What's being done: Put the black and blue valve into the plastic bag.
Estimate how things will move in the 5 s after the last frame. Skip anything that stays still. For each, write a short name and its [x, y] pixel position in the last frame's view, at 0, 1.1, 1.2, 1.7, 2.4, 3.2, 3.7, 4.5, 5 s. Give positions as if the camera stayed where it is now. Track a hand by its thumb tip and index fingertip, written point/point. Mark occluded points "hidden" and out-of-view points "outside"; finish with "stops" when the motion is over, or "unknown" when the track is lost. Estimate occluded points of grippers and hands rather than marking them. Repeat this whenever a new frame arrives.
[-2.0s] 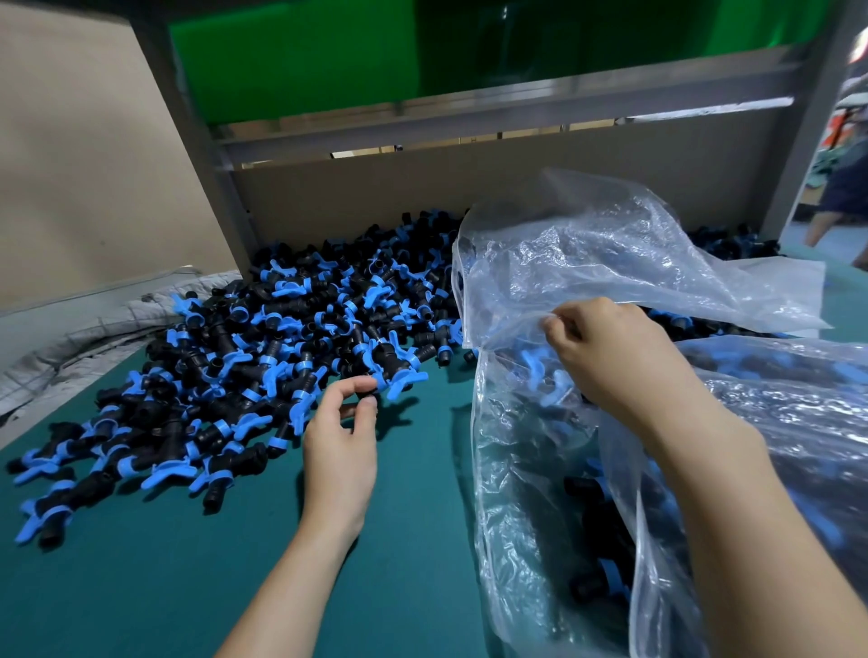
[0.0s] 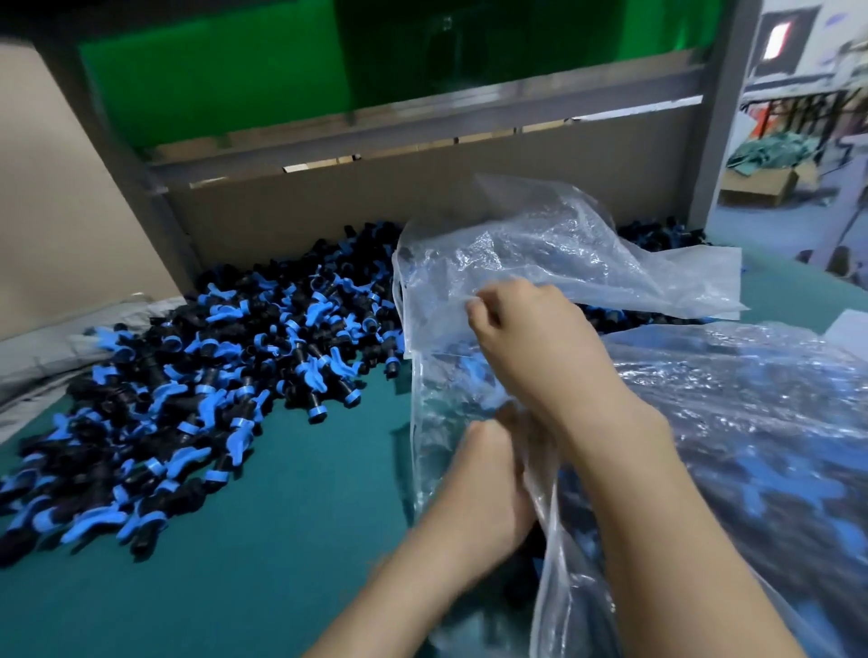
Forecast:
clear plastic bag of valves: [651, 468] [604, 462] [606, 463] [600, 463] [594, 464] [647, 467] [672, 456] [628, 455] [615, 449]
black and blue valve: [339, 374] [317, 384] [327, 393] [341, 412] [318, 404] [408, 393] hidden hidden hidden
black and blue valve: hidden hidden hidden hidden hidden hidden [341, 376] [341, 376] [301, 372]
left hand: [605, 461]/[653, 476] [291, 393]/[289, 379] [303, 393]/[300, 391] [331, 398]/[334, 406] [269, 385]/[285, 413] [348, 374]/[369, 386] unknown
right hand: [479, 297]/[501, 333] [484, 314]/[505, 352] [484, 315]/[505, 350] [485, 318]/[508, 353] [484, 318]/[506, 357] [478, 291]/[501, 333] [473, 273]/[498, 317] [488, 295]/[505, 332] [489, 300]/[503, 340]

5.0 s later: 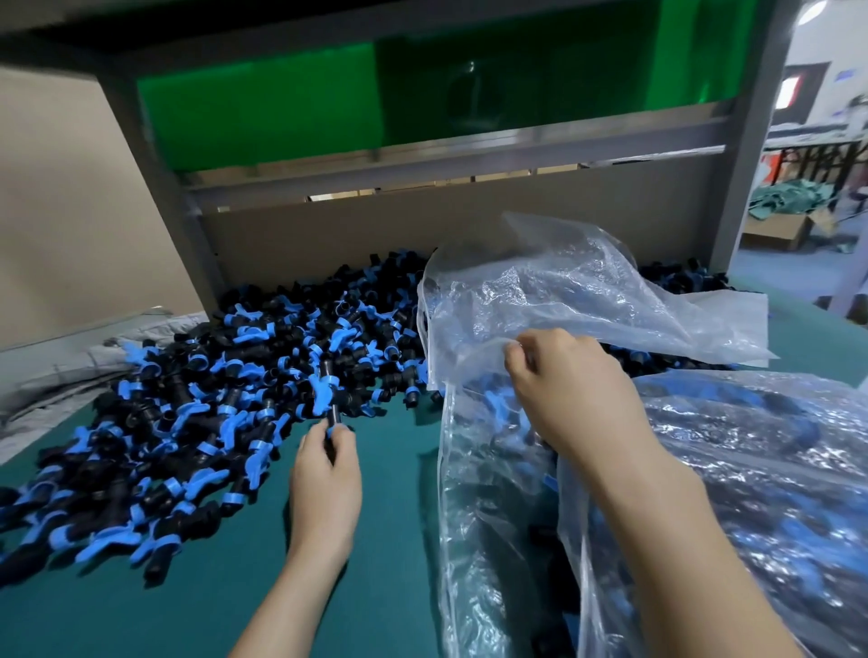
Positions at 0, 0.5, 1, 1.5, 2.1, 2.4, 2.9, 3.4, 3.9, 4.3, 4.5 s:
clear plastic bag of valves: [654, 502] [652, 496] [649, 502] [642, 505] [641, 509] [661, 512] [701, 513] [680, 510] [656, 509] [650, 503] [649, 504]
black and blue valve: [330, 400] [417, 402] [452, 405] [421, 406] [422, 412] [407, 419] hidden hidden hidden hidden hidden
black and blue valve: hidden hidden hidden hidden hidden hidden [367, 402] [367, 402] [378, 415] [385, 424] [391, 425]
left hand: [338, 426]/[350, 447] [385, 430]/[390, 465] [425, 421]/[450, 432] [380, 404]/[400, 409] [374, 403]/[397, 422] [356, 410]/[377, 413] unknown
right hand: [522, 339]/[535, 380] [502, 367]/[474, 343] [480, 378]/[457, 336] [449, 400]/[455, 396] [448, 397]/[465, 409] [472, 343]/[472, 343] [481, 315]/[471, 314] [484, 323]/[477, 330] [494, 358]/[487, 368] [503, 373]/[469, 368] [474, 398]/[462, 390]

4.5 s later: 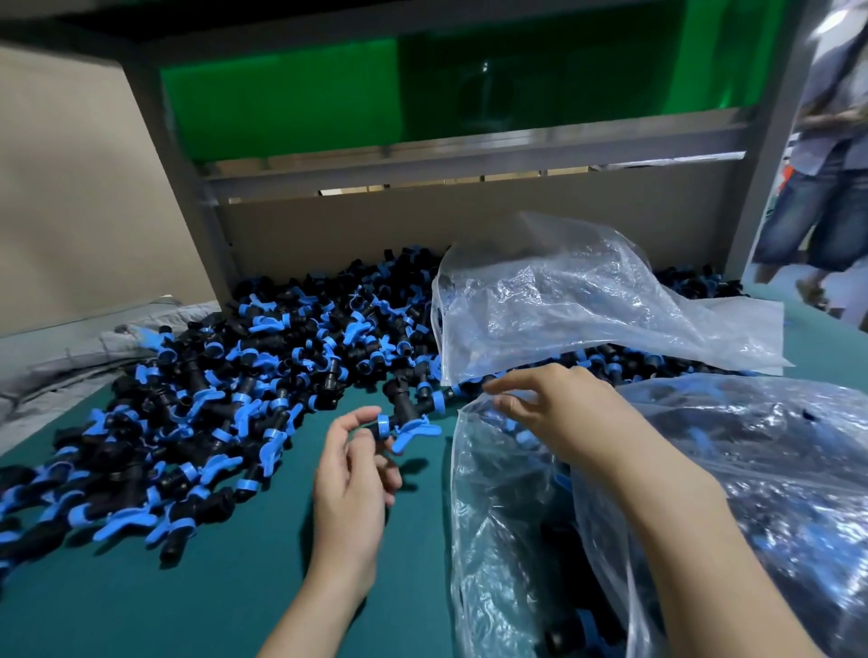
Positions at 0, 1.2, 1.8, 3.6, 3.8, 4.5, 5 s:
clear plastic bag of valves: [665, 505] [660, 509] [657, 512] [742, 532] [712, 523] [663, 518] [660, 513]
black and blue valve: [408, 417] [446, 409] [395, 453] hidden hidden hidden hidden
black and blue valve: hidden hidden hidden hidden hidden [320, 456] [364, 452]
black and blue valve: hidden hidden hidden hidden hidden [215, 525] [262, 509]
left hand: [360, 430]/[384, 417] [412, 432]/[415, 420] [346, 426]/[362, 480] unknown
right hand: [491, 394]/[478, 386] [475, 410]/[481, 402] [488, 392]/[482, 395] [515, 310]/[488, 310] [511, 321]/[489, 318] [513, 365]/[493, 363] [512, 369]/[493, 369]

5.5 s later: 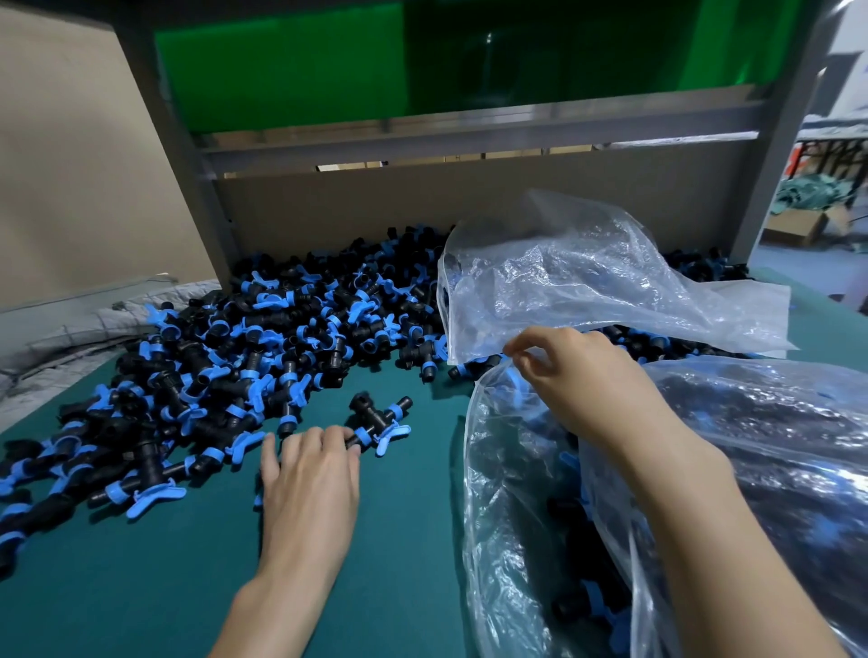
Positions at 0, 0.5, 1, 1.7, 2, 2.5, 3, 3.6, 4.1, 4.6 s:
clear plastic bag of valves: [667, 488] [664, 492] [657, 494] [671, 505] [770, 538] outside [861, 591] [732, 531] [726, 539] [715, 537]
black and blue valve: [377, 423] [464, 405] [456, 411] [457, 410] [578, 495] hidden hidden hidden hidden hidden
black and blue valve: [260, 491] [286, 482] [286, 482] [286, 482] [286, 482] [286, 482] [286, 482] [321, 472] [454, 438] [457, 438]
left hand: [355, 447]/[345, 438] [418, 435]/[415, 414] [412, 438]/[409, 419] [421, 441]/[424, 424] [558, 506]/[563, 481] unknown
right hand: [523, 351]/[503, 350] [505, 379]/[483, 375] [501, 379]/[484, 386] [511, 339]/[491, 342] [540, 300]/[516, 283] [641, 270]/[605, 233] [601, 307]/[566, 283] [563, 399]/[546, 394] [529, 422]/[520, 413] [521, 435]/[515, 427]

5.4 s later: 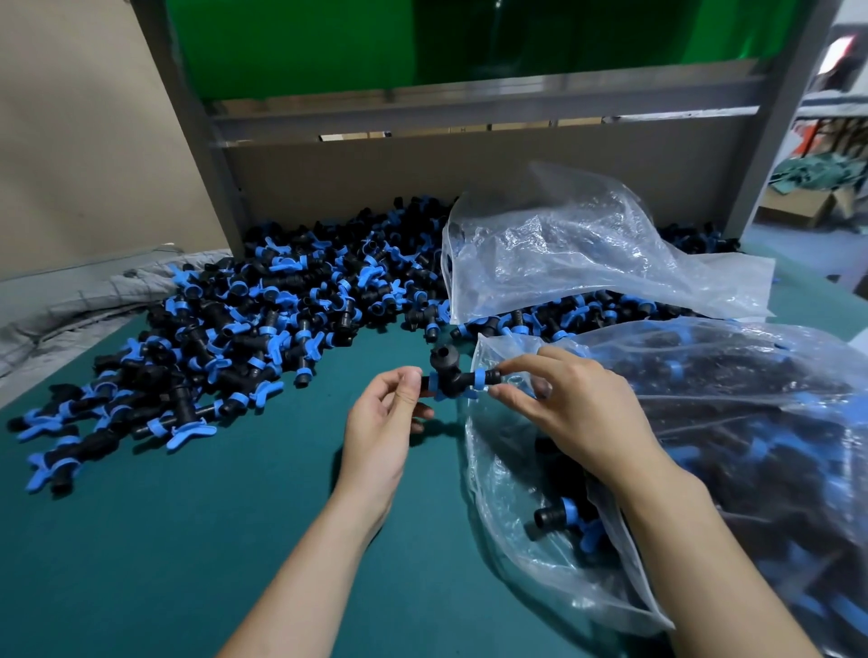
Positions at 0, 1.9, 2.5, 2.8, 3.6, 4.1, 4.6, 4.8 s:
clear plastic bag of valves: [675, 464] [677, 442] [657, 440] [667, 441] [655, 447] stops
black and blue valve: [306, 361] [306, 361] [304, 355] [372, 339] [445, 369] [449, 373] [448, 370] [452, 361]
left hand: [415, 372]/[423, 375] [539, 399]/[543, 401] [304, 370]/[278, 378] [364, 359]/[350, 330] [397, 356]/[407, 390] [402, 358]/[414, 387] [410, 365]/[416, 368] [414, 377]/[424, 369]
right hand: [492, 392]/[497, 374] [523, 282]/[494, 276] [515, 312]/[490, 302] [514, 316]/[485, 311] [479, 364]/[479, 361] [481, 366]/[481, 360] [481, 351]/[478, 345] [483, 357]/[482, 349]

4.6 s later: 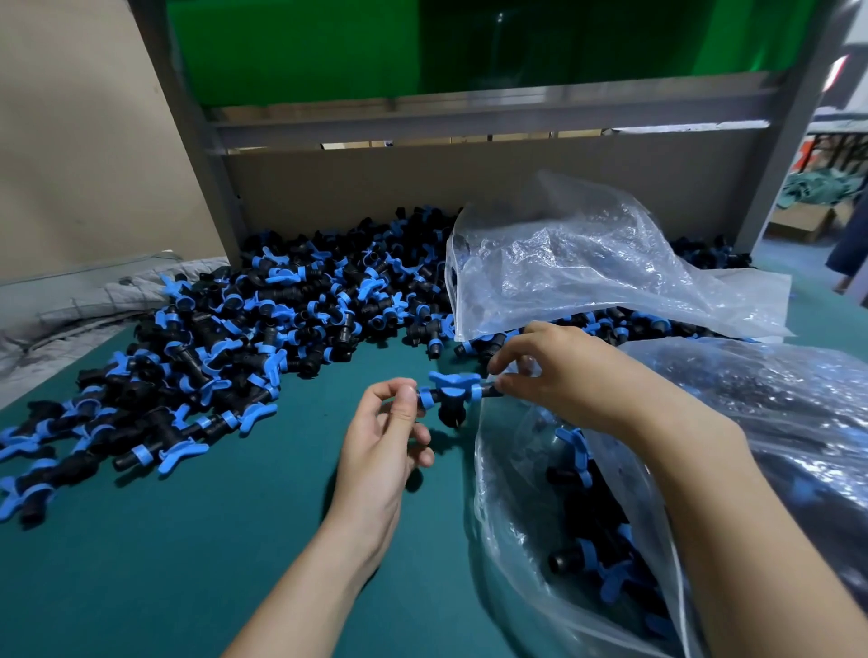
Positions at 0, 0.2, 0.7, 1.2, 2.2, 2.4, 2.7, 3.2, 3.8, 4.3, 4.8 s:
clear plastic bag of valves: [678, 480] [678, 479] [673, 479] [670, 479] [704, 480] [709, 479] [690, 478] [668, 481] [664, 477] [658, 477] [655, 478]
black and blue valve: [248, 412] [248, 412] [248, 412] [248, 412] [248, 412] [248, 412] [248, 412] [274, 407] [401, 390] [435, 403] [434, 401]
left hand: [414, 389]/[419, 391] [417, 400]/[428, 393] [418, 398]/[419, 369] [420, 395]/[423, 370] unknown
right hand: [490, 373]/[486, 366] [492, 380]/[490, 370] [499, 384]/[499, 383] [499, 379]/[514, 389] [511, 303]/[474, 292] [507, 307]/[471, 295] [507, 309]/[475, 297] [505, 330]/[473, 325] [491, 355]/[473, 356] [471, 389]/[471, 394] [471, 391]/[472, 399]

